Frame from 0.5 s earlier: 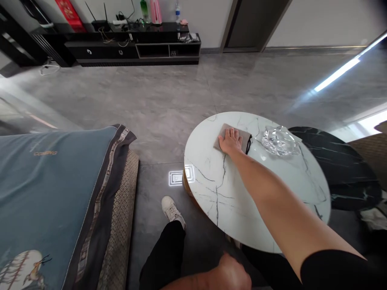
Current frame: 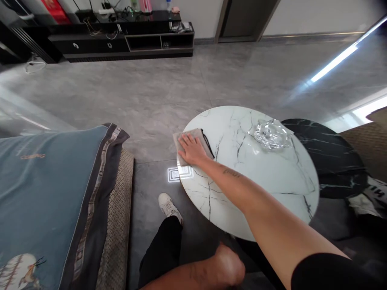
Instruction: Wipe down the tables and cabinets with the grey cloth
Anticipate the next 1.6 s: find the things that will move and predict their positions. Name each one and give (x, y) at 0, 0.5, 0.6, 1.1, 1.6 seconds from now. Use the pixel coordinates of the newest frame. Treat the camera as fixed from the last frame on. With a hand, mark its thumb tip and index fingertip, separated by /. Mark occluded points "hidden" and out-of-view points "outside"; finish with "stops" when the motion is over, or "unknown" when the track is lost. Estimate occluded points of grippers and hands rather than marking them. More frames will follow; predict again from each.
grey cloth: (193, 147) (220, 209) (229, 214) (306, 176) (286, 218)
left hand: (236, 279)/(235, 278) (236, 286)/(237, 279) (233, 285)/(231, 271) (235, 284)/(232, 278) outside/(231, 270)
right hand: (178, 151)/(179, 139) (205, 221)/(198, 200) (217, 228)/(208, 206) (292, 168)/(295, 160) (265, 214)/(276, 199)

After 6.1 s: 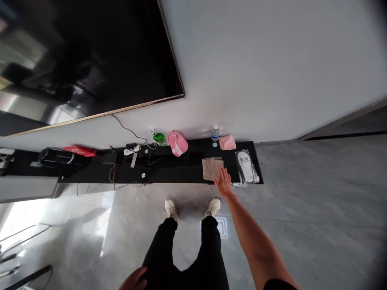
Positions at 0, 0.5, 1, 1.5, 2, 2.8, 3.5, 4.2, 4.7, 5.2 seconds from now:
grey cloth: (213, 169) (213, 167) (226, 162) (200, 168) (200, 165) (186, 173) (216, 175) (223, 177) (224, 165) (202, 164)
pink cloth: (227, 143) (227, 143) (227, 143) (227, 143) (227, 143) (227, 143) (227, 143) (248, 147) (242, 147) (242, 147)
left hand: outside/(152, 269) (153, 245)/(159, 234) unknown
right hand: (214, 179)/(217, 169) (205, 167)/(209, 161) (216, 162)/(221, 155) (192, 167)/(195, 162) (194, 165)/(196, 158) (179, 174)/(179, 167) (206, 174)/(207, 166) (212, 177)/(215, 168) (215, 165)/(217, 157) (194, 165)/(193, 158)

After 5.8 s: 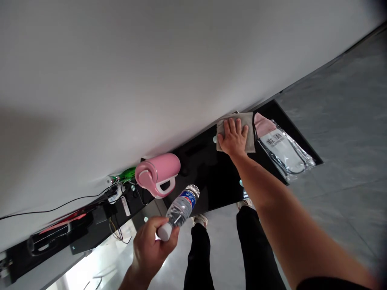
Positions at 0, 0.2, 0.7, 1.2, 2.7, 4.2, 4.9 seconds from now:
grey cloth: (236, 133) (208, 154) (241, 129) (192, 154) (270, 181) (225, 181) (212, 162)
clear water bottle: (180, 211) (176, 226) (195, 217) (196, 225) (211, 137) (224, 116) (224, 116)
pink electric kettle: (157, 174) (157, 174) (157, 174) (157, 174) (157, 174) (157, 173) (166, 216)
left hand: (174, 225)/(166, 222) (169, 240)/(164, 237) (188, 234)/(184, 231) (192, 240)/(188, 239) (213, 140)/(206, 133) (167, 192)/(163, 189) (168, 245)/(167, 248)
right hand: (219, 136)/(224, 122) (194, 160)/(192, 149) (230, 132)/(233, 117) (181, 161)/(178, 152) (256, 186)/(256, 171) (213, 188)/(209, 174) (198, 164)/(202, 151)

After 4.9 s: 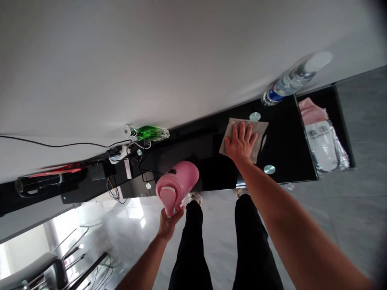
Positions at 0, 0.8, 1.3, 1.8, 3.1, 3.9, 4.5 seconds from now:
grey cloth: (244, 139) (224, 128) (187, 152) (244, 171) (183, 180) (268, 167) (268, 166)
pink electric kettle: (177, 184) (174, 196) (173, 198) (178, 178) (204, 123) (212, 124) (244, 117)
black power cord: (148, 170) (148, 170) (148, 170) (148, 170) (148, 170) (148, 170) (173, 158)
left hand: (182, 211)/(178, 213) (175, 221)/(173, 220) (173, 223)/(170, 222) (185, 197)/(181, 198) (171, 252)/(178, 244) (219, 152)/(197, 131) (166, 150)/(161, 151)
right hand: (225, 139)/(235, 125) (207, 130)/(213, 116) (179, 161)/(174, 150) (231, 177)/(227, 165) (174, 186)/(170, 175) (249, 166)/(254, 153) (248, 166)/(254, 153)

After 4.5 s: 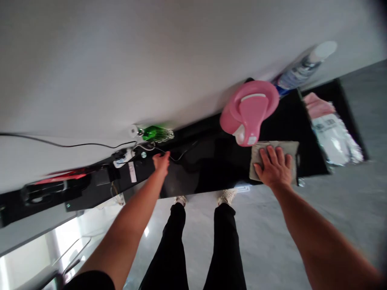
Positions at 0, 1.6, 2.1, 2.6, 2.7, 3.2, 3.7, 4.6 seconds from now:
grey cloth: (275, 162) (272, 161) (210, 143) (188, 144) (193, 148) (241, 173) stops
green glass bottle: (154, 133) (154, 133) (154, 133) (154, 133) (154, 133) (156, 132) (159, 131) (165, 128)
black power cord: (178, 159) (194, 131) (187, 121) (197, 119) stops
left hand: (170, 150)/(165, 152) (189, 155)/(180, 135) (197, 136)/(194, 131) (178, 149)/(177, 142) (161, 153)/(155, 148) (164, 138)/(156, 132) unknown
right hand: (254, 163)/(259, 150) (255, 163)/(260, 149) (195, 143)/(200, 132) (178, 149)/(177, 138) (183, 152)/(183, 140) (227, 177)/(229, 165) stops

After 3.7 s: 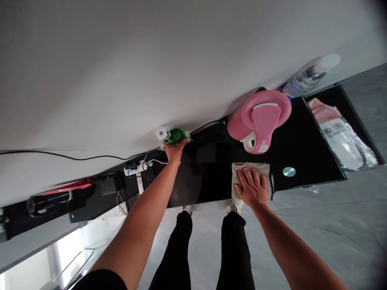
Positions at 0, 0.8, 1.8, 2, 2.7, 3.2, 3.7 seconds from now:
grey cloth: (252, 181) (252, 180) (252, 179) (242, 180) (173, 159) (169, 158) (214, 174)
small round cap: (162, 147) (163, 147) (195, 135) stops
white power strip cable: (158, 161) (158, 161) (164, 159) (164, 159) (144, 158) (153, 156) (162, 157)
right hand: (237, 184)/(238, 171) (236, 184)/(239, 171) (236, 182)/(240, 170) (225, 179)/(234, 167) (162, 161)/(166, 151) (159, 160)/(161, 150) (201, 173)/(208, 162)

